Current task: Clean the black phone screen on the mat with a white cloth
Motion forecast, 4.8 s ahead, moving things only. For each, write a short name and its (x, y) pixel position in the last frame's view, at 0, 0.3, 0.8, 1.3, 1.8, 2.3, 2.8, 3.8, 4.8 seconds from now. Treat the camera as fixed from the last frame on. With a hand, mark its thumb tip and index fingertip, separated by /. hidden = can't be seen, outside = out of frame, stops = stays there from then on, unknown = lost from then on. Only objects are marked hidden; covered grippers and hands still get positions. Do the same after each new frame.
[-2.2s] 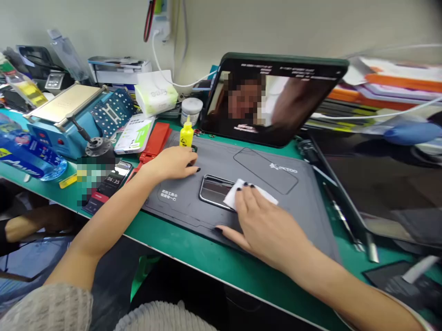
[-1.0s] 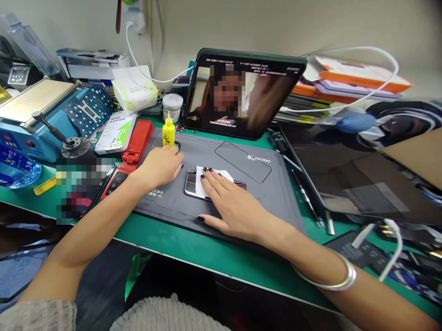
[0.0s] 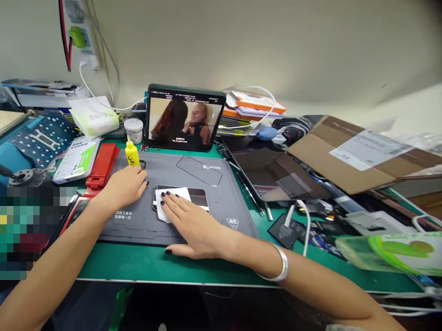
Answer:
right hand: (166, 249)/(161, 204) (165, 249)/(163, 204) (166, 246)/(162, 203) (166, 238)/(164, 199) (166, 238)/(167, 198) (165, 245)/(165, 201) (166, 238)/(166, 197) (166, 239)/(166, 197) (164, 247)/(164, 202)

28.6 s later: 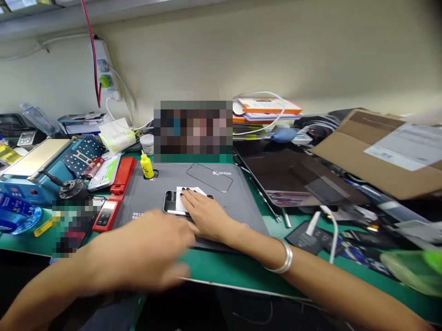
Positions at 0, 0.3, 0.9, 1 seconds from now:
white cloth: (190, 198) (190, 200) (196, 207) (193, 208)
right hand: (179, 220)/(179, 198) (189, 222)/(183, 202) (196, 232)/(188, 211) (197, 235)/(187, 214)

